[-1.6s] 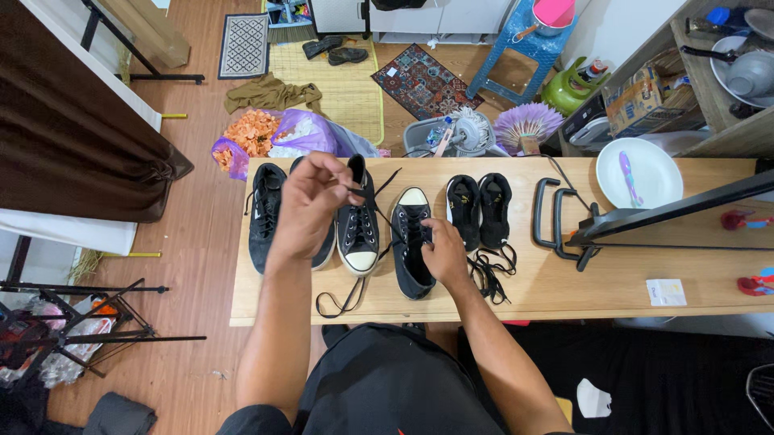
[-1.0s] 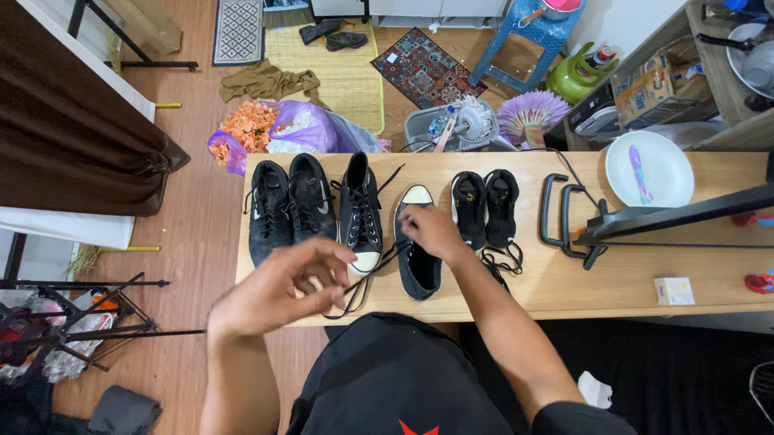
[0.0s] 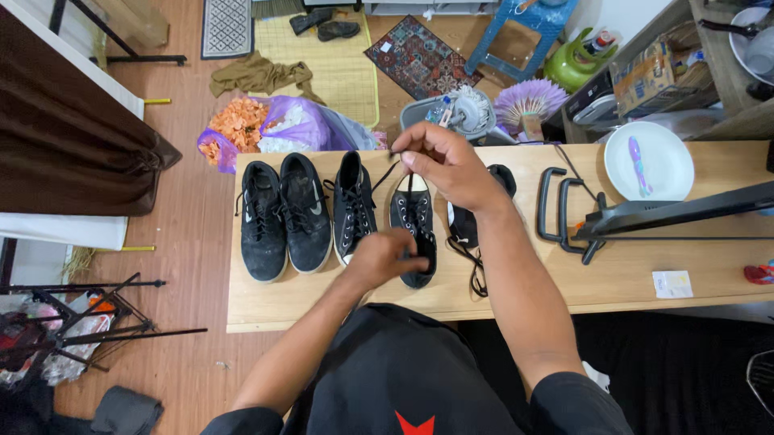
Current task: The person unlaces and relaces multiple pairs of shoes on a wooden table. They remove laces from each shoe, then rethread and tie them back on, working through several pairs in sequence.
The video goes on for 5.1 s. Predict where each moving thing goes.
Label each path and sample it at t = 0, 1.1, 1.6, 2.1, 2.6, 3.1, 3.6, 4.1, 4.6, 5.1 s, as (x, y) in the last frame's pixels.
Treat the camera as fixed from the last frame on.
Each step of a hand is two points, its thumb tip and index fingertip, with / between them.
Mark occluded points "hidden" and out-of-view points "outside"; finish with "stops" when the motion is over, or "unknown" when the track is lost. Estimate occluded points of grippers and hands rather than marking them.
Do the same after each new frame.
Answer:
black shoelace: (410, 184) (317, 202) (409, 226) (419, 228) (420, 231) (419, 226) (417, 218) (440, 197) (483, 181) (516, 186)
left hand: (426, 263)/(408, 248) (203, 212)/(209, 220) (404, 227)/(405, 215) (421, 235)/(423, 227) (422, 237)/(419, 232) (419, 229)/(415, 223) (417, 221)/(413, 215) (409, 240)/(389, 196) (404, 241)/(386, 206) (402, 235)/(396, 222)
right hand: (407, 160)/(400, 151) (411, 198)/(409, 185) (421, 236)/(435, 222) (434, 239)/(429, 230) (433, 238)/(427, 228) (431, 228)/(425, 218) (434, 213)/(421, 209) (462, 181)/(466, 171) (605, 79)/(624, 69) (612, 100)/(647, 74)

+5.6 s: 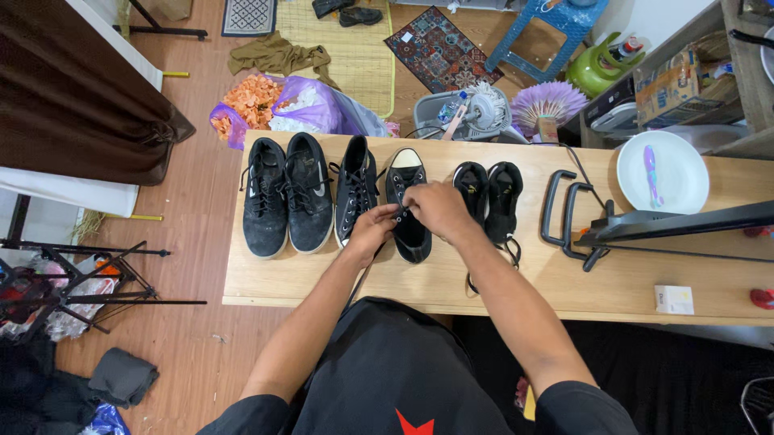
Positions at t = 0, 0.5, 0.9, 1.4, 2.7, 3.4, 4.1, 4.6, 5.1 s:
black high-top sneaker with white toe cap: (409, 207) (409, 203) (412, 201) (416, 204) (416, 212) (415, 212) (419, 219) (419, 219) (422, 213)
black shoelace: (403, 208) (401, 207) (407, 202) (409, 203) (390, 247) (383, 240) (384, 235) (375, 171) (406, 210)
left hand: (393, 222)/(397, 206) (394, 221)/(396, 203) (400, 210)/(401, 200) (378, 190)/(377, 182) (372, 257)/(379, 234) (380, 229)/(380, 216) (392, 190)/(390, 185) (324, 187)/(321, 182) (382, 186)/(380, 162)
right hand: (412, 207)/(408, 203) (410, 209)/(409, 201) (412, 210)/(412, 198) (437, 211)/(453, 189) (408, 207)/(405, 203) (415, 216)/(410, 209) (401, 217)/(400, 195) (414, 165)/(414, 164) (445, 215)/(443, 212)

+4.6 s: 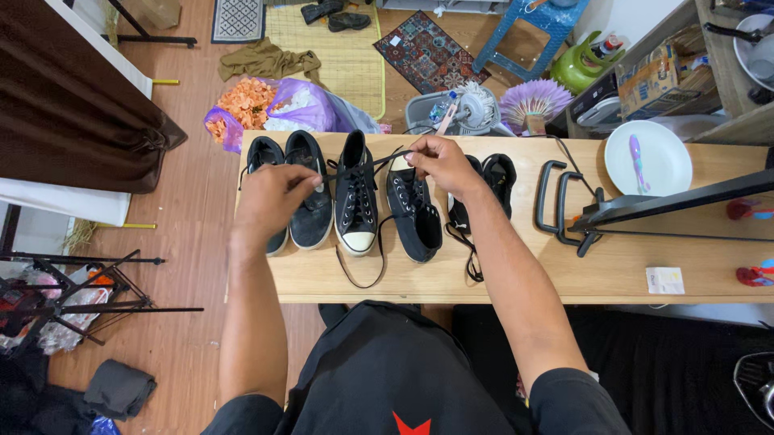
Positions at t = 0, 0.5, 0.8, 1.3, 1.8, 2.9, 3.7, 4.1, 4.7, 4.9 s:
black shoelace: (369, 164) (401, 200) (419, 200) (419, 207) (421, 211) (462, 183) (421, 220) (398, 218) (403, 211) (412, 208)
left hand: (320, 179)/(317, 175) (376, 178)/(373, 154) (420, 201)/(424, 193) (416, 210)/(420, 197) (414, 214)/(414, 208) (375, 224)/(368, 215) (403, 225)/(398, 209) (391, 227)/(392, 212) (393, 222)/(394, 209) (394, 218)/(393, 208)
right hand: (406, 158)/(407, 158) (438, 209)/(437, 206) (440, 211)/(436, 204) (431, 220)/(430, 204) (432, 221)/(430, 204) (511, 125)/(517, 115) (425, 201)/(421, 182) (408, 221)/(404, 209) (407, 221)/(409, 205) (418, 220)/(427, 199)

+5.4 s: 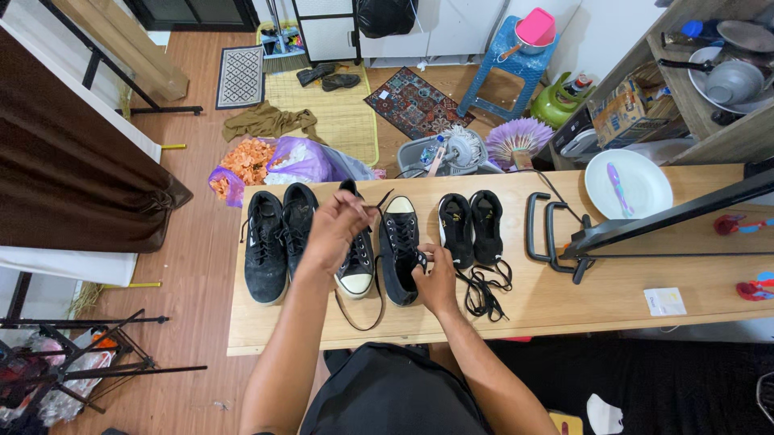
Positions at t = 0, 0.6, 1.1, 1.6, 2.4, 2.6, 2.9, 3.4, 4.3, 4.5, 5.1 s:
black shoelace: (389, 230) (373, 265) (370, 282) (380, 224) (406, 248) (414, 251) (418, 254) (421, 257) (455, 242) (461, 242) (403, 243)
left hand: (360, 208)/(356, 204) (344, 260)/(345, 250) (356, 278)/(354, 261) (350, 234)/(344, 232) (404, 241)/(399, 235) (416, 253)/(418, 245) (415, 258)/(419, 251) (415, 263)/(419, 242) (398, 282)/(377, 260) (397, 282)/(379, 262) (401, 264)/(389, 253)
right hand: (419, 266)/(422, 247) (391, 236)/(388, 227) (377, 252)/(368, 242) (413, 220)/(406, 211) (428, 258)/(428, 249) (432, 257)/(433, 246) (430, 256)/(432, 246) (428, 262)/(433, 250) (491, 175)/(503, 163) (502, 175)/(518, 163) (418, 242)/(409, 230)

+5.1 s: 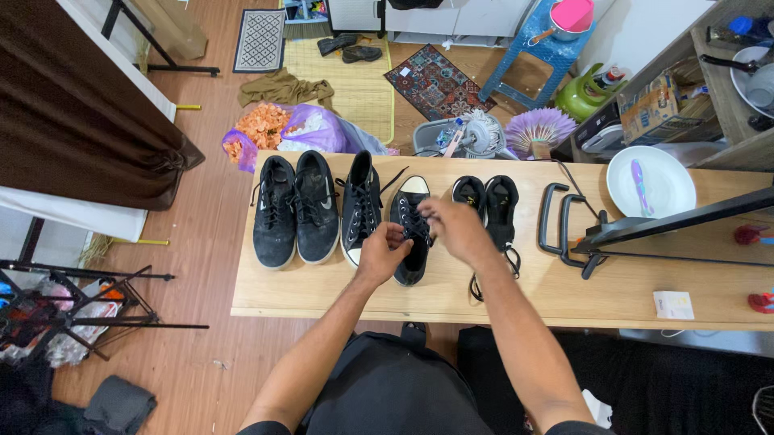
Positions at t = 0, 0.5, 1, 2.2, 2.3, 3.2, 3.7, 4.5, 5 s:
black shoelace: (415, 222) (403, 239) (403, 238) (382, 231) (396, 238) (390, 230) (424, 230) (430, 238) (431, 238)
left hand: (411, 244)/(399, 232) (400, 242)/(399, 236) (396, 239)/(401, 235) (315, 200)/(320, 202) (321, 215)/(325, 216) (370, 193)/(388, 209) (418, 224)/(424, 219) (424, 242)/(423, 240) (427, 242)/(427, 238)
right hand: (431, 222)/(422, 209) (403, 240)/(405, 236) (402, 240)/(405, 236) (418, 245)/(417, 225) (418, 247)/(416, 229) (390, 231)/(386, 223) (434, 241)/(437, 229) (438, 244)/(441, 231) (435, 248)/(438, 235)

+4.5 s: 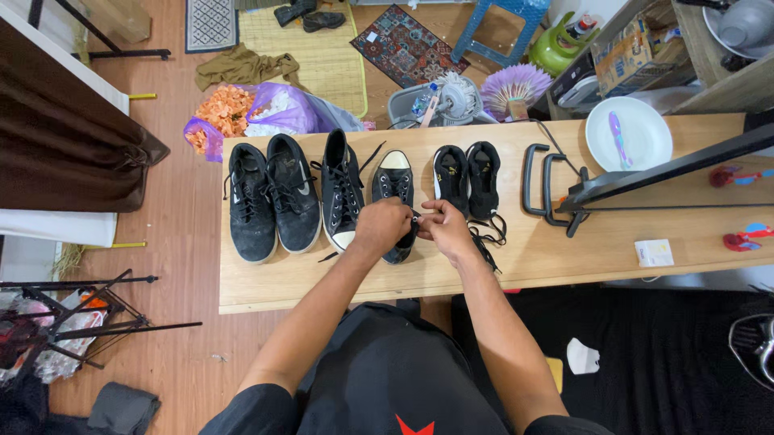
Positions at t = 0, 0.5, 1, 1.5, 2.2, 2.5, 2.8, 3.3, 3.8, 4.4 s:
black high-top sneaker with white toe cap: (395, 205) (392, 206) (390, 215) (391, 216) (389, 212) (384, 208) (383, 207) (387, 205) (392, 164) (405, 187)
black shoelace: (414, 214) (415, 214) (413, 221) (418, 193) (391, 206) stops
left hand: (407, 221)/(406, 219) (409, 221)/(409, 216) (382, 243)/(354, 219) (383, 245)/(359, 222) (379, 242)/(371, 240) (387, 265)/(375, 254) (389, 261)/(383, 249) (390, 257)/(382, 250) (329, 175)/(324, 159) (374, 138)/(383, 114)
right hand: (422, 220)/(423, 207) (419, 225)/(420, 211) (432, 223)/(428, 221) (448, 176)/(441, 166) (424, 187)/(422, 179) (403, 164)/(401, 157) (387, 159)/(389, 150) (388, 159)/(390, 149) (450, 149)/(451, 146) (445, 236)/(448, 223)

